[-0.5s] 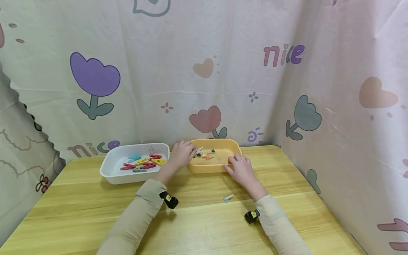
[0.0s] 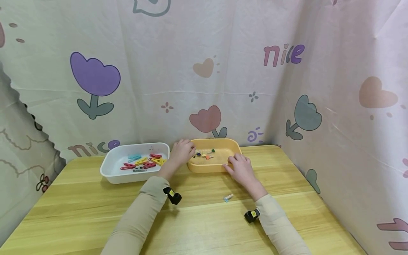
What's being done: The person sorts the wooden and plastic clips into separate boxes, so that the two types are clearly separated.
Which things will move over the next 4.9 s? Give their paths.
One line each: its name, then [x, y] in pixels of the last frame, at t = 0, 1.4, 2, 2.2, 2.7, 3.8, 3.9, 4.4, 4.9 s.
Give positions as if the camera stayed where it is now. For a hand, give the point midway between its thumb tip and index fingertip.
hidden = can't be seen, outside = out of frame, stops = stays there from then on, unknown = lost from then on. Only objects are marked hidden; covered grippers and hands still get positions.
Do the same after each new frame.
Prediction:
wooden clip with blue decoration: [228, 198] [228, 198] [228, 198] [228, 198] [228, 198] [229, 198] [228, 198] [221, 192] [209, 177]
left hand: [191, 150] [197, 158] [210, 172] [214, 176] [221, 190] [224, 199] [223, 199] [215, 193] [202, 179]

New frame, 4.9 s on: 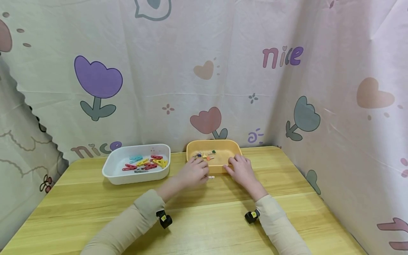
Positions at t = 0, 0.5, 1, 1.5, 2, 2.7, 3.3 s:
wooden clip with blue decoration: [210, 177] [201, 165] [197, 155] [195, 153] [196, 151] [194, 160] [194, 160]
left hand: [203, 179] [194, 166] [190, 157] [191, 154] [191, 153] [190, 150] [186, 150]

